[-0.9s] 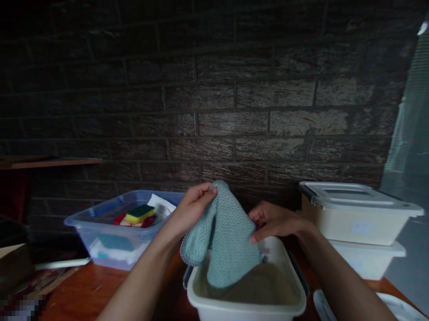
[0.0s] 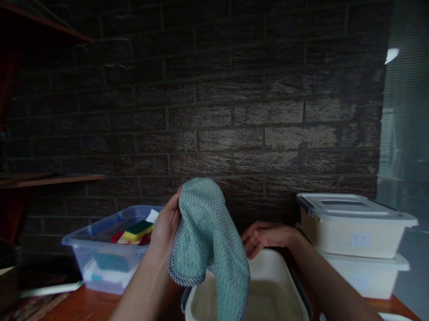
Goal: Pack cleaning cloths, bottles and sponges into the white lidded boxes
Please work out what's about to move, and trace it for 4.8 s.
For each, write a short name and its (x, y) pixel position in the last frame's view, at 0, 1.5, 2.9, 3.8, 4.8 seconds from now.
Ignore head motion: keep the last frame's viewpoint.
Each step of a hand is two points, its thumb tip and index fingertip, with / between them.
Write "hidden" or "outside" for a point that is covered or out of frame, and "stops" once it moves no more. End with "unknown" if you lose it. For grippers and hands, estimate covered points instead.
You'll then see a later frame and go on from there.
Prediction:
green mesh cleaning cloth: (209, 234) (244, 214) (250, 208) (241, 273) (238, 267)
left hand: (187, 187)/(195, 187) (203, 204)/(204, 207) (212, 203)/(212, 198) (246, 224)/(245, 213) (242, 223)/(239, 224)

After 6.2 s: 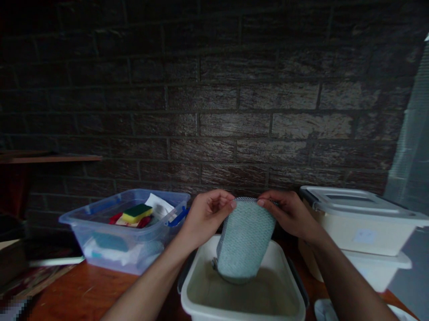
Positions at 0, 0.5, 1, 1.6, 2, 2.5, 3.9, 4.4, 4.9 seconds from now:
green mesh cleaning cloth: (245, 240) (245, 253) (254, 243) (237, 235) (229, 218) (236, 199) (245, 194) (248, 197) (245, 198)
left hand: (239, 205)/(238, 202) (236, 203)/(237, 206) (239, 207)/(240, 205) (222, 191)/(222, 195) (200, 181)/(201, 186) (199, 179)/(197, 185) (204, 188)/(206, 189) (202, 182)/(202, 197) (199, 180)/(202, 185)
right hand: (261, 204)/(259, 211) (261, 203)/(254, 203) (262, 200)/(259, 205) (252, 229)/(250, 231) (253, 215)/(259, 222) (273, 195)/(272, 193) (287, 178)/(289, 190) (284, 180)/(282, 187) (279, 183)/(278, 190)

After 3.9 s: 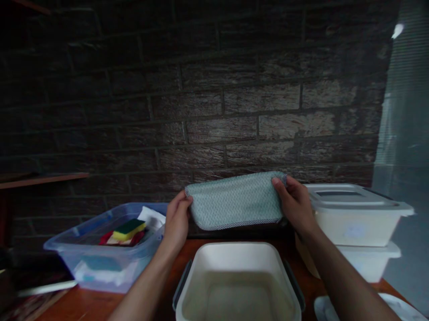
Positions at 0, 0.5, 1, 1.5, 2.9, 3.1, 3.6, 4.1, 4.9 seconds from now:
green mesh cleaning cloth: (235, 202) (238, 204) (236, 205) (227, 202) (227, 205) (229, 206) (258, 223) (251, 255) (237, 260)
left hand: (193, 199)/(196, 200) (189, 194)/(191, 209) (186, 193)/(191, 197) (181, 191)/(183, 195) (184, 191)/(186, 196) (185, 192)/(187, 198) (215, 209)/(215, 209) (245, 231)/(245, 238) (237, 226)/(233, 252)
right hand: (275, 181)/(278, 193) (272, 183)/(272, 190) (268, 186)/(268, 192) (278, 181)/(277, 195) (269, 182)/(272, 197) (269, 183)/(269, 196) (269, 184)/(269, 203) (241, 218)/(248, 235) (239, 237)/(240, 253)

